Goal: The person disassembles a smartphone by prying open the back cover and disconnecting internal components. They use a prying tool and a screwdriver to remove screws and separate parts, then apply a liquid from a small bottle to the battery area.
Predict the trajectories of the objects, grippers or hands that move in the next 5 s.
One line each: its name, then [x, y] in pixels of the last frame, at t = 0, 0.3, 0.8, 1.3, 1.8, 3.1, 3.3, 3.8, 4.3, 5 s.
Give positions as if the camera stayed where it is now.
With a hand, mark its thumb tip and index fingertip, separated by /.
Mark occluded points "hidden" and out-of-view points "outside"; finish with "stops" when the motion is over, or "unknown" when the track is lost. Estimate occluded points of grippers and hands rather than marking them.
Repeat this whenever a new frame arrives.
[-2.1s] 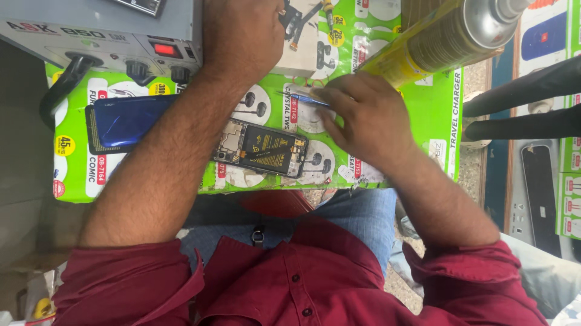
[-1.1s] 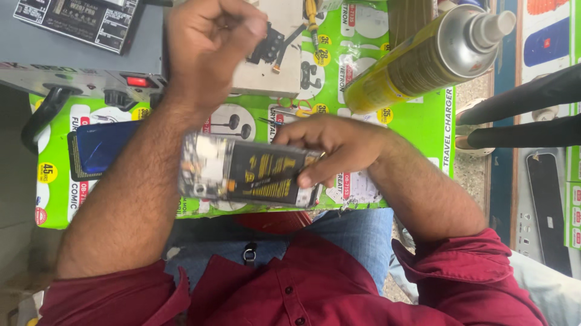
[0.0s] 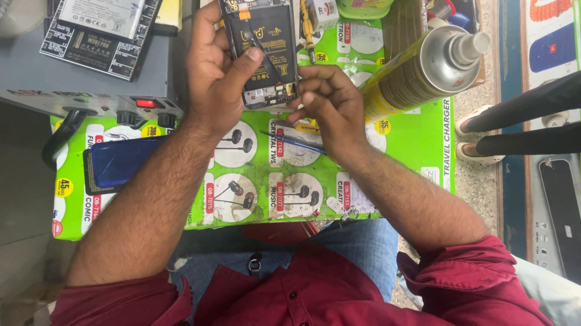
opened smartphone with exposed battery: [261, 41] [266, 46] [254, 40] [250, 34] [250, 32] [249, 28] [242, 37] [236, 38] [240, 39] [244, 38]
yellow spray can: [419, 74] [419, 74] [419, 74] [419, 74] [419, 74] [333, 98] [301, 162] [348, 165] [377, 177] [390, 28]
blue cylindrical electric tool: hidden hidden hidden hidden hidden [505, 106] [366, 101] [318, 193] [353, 235] [469, 34]
left hand: [256, 52]/[239, 14] [259, 57]/[246, 17] [248, 49]/[233, 10] [244, 44]/[228, 0] [245, 44]/[230, 3] [255, 67]/outside [269, 71]/[223, 4] [258, 64]/[211, 9] [258, 65]/[214, 8] [261, 69]/outside
right hand: [303, 96]/[302, 75] [300, 94]/[300, 88] [322, 167]/[343, 153] [450, 33]/[473, 12] [455, 26]/[460, 20] [422, 111]/[465, 80] [329, 113]/[346, 98] [319, 220]/[314, 171] [359, 219]/[347, 210] [400, 41]/[479, 9]

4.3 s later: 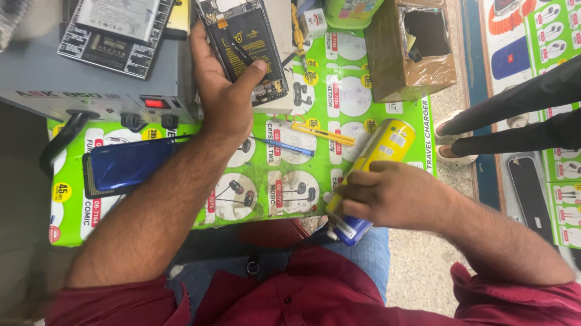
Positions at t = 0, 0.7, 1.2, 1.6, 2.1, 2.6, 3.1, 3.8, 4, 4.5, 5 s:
opened smartphone with exposed battery: [242, 43] [247, 42] [267, 54] [278, 52] [283, 56] [284, 57] [310, 60] [309, 59] [303, 56] [255, 26] [280, 26]
yellow spray can: [374, 168] [378, 32] [380, 38] stops
blue cylindrical electric tool: [356, 224] [448, 35] [342, 121] [352, 95] [331, 129] [360, 95] [378, 89] [367, 94] [362, 91] [316, 101] [313, 105]
left hand: [260, 67]/[218, 16] [264, 70]/[224, 8] [284, 95]/[236, 18] [295, 100]/[247, 17] [303, 106]/[254, 27] [310, 113]/[262, 20] [322, 128]/[294, 45] [311, 121]/[284, 37] [309, 114]/[279, 32] [280, 84]/[226, 6] [283, 85]/[254, 17]
right hand: [360, 208]/[348, 200] [388, 43]/[455, 13] [305, 116]/[331, 102] [317, 103]/[335, 85] [308, 120]/[326, 110] [320, 111]/[333, 100] [327, 104]/[352, 85] [323, 106]/[344, 91] [322, 104]/[341, 87] [311, 115]/[312, 87] [309, 123]/[310, 88]

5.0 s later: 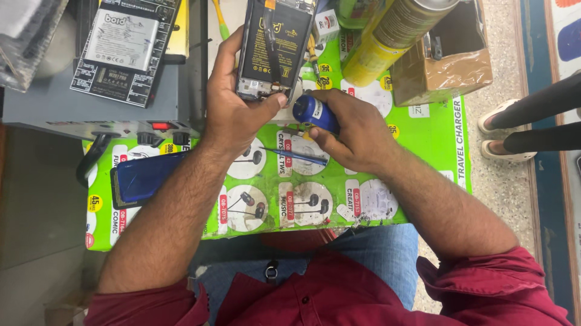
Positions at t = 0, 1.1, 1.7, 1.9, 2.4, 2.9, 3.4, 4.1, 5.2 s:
opened smartphone with exposed battery: [277, 38] [288, 45] [290, 48] [292, 47] [292, 48] [291, 50] [293, 46] [289, 82] [293, 42]
blue cylindrical electric tool: [316, 113] [316, 115] [315, 117] [316, 115] [318, 113] [316, 114] [317, 115] [322, 141] [318, 114]
left hand: [284, 96]/[252, 31] [284, 104]/[264, 39] [282, 104]/[265, 39] [283, 104]/[266, 42] [282, 105]/[267, 43] [282, 105]/[269, 44] [282, 105]/[268, 45] [285, 126]/[270, 75] [277, 104]/[271, 42]
right hand: [311, 132]/[312, 96] [312, 133]/[316, 97] [313, 135]/[316, 98] [312, 133]/[317, 97] [313, 132]/[317, 96] [313, 133]/[318, 97] [312, 132]/[318, 96] [317, 156]/[320, 119] [315, 131]/[323, 96]

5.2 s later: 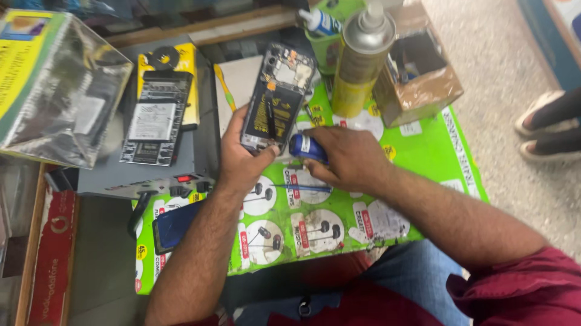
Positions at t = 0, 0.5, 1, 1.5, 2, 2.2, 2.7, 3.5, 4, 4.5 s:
opened smartphone with exposed battery: [278, 100] [281, 104] [280, 104] [283, 106] [284, 106] stops
blue cylindrical electric tool: [310, 148] [315, 140] [312, 146] [319, 135] [317, 142] [320, 136] [321, 135] [323, 133] [328, 126] [326, 129]
left hand: [276, 147]/[262, 104] [277, 149]/[263, 109] [277, 150]/[263, 110] [277, 152]/[265, 111] [277, 149]/[267, 112] [278, 149]/[268, 114] stops
right hand: [310, 162]/[311, 133] [312, 158]/[315, 129] [311, 159]/[316, 131] [315, 152]/[320, 124] [314, 155]/[319, 129] [317, 150]/[323, 124] [317, 151]/[323, 123] [320, 147]/[326, 120] [322, 144]/[328, 118] [324, 142]/[330, 117]

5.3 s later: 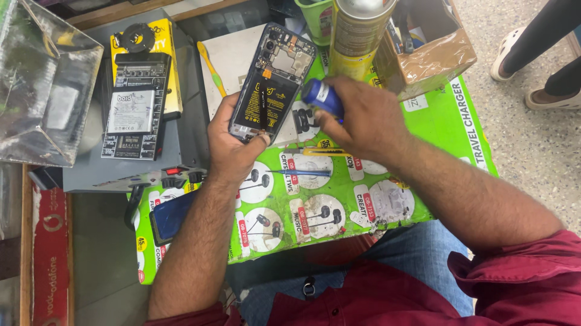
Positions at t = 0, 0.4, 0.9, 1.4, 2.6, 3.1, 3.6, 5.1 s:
blue cylindrical electric tool: [324, 98] [318, 104] [327, 90] [326, 94] [333, 87] [334, 85] [332, 86] [322, 101]
right hand: [317, 116]/[325, 86] [315, 117]/[322, 89] [318, 109]/[327, 81] [320, 110]/[328, 82] [325, 104]/[335, 75] [329, 101]/[338, 72] [327, 102]/[336, 74] [318, 116]/[326, 85]

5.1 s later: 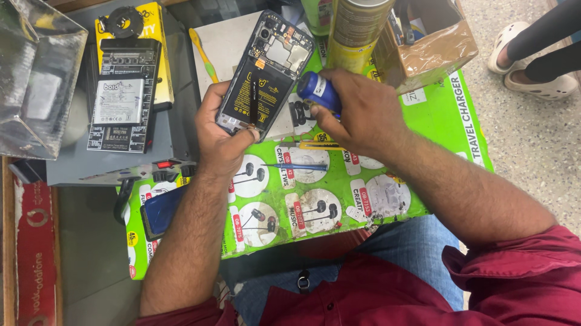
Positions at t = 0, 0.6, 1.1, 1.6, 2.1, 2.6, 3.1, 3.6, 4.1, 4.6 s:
blue cylindrical electric tool: [320, 92] [320, 92] [326, 83] [320, 93] [326, 83] [317, 95] [319, 94] [311, 107] [308, 106] [311, 103]
right hand: [316, 108]/[325, 75] [317, 106]/[326, 75] [319, 100]/[329, 70] [315, 107]/[324, 77] [317, 102]/[327, 71] [312, 110]/[321, 81] [314, 112]/[322, 81] [307, 122]/[314, 91] [305, 119]/[311, 88] [303, 124]/[308, 92]

